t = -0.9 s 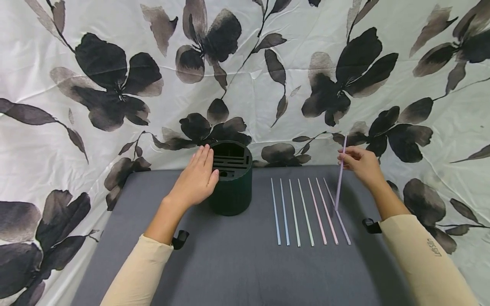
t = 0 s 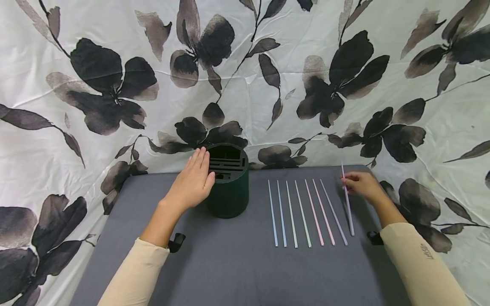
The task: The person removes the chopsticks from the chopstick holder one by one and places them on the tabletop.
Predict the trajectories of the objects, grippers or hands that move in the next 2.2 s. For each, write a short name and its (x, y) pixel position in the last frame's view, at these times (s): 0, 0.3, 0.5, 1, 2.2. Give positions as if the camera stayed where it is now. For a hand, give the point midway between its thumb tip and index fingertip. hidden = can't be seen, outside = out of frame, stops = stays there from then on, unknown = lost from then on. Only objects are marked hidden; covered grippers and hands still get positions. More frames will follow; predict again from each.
light purple chopstick: (348, 199) (347, 206) (348, 212) (349, 225) (347, 226)
right hand: (348, 180) (346, 187) (348, 192) (349, 204) (354, 201)

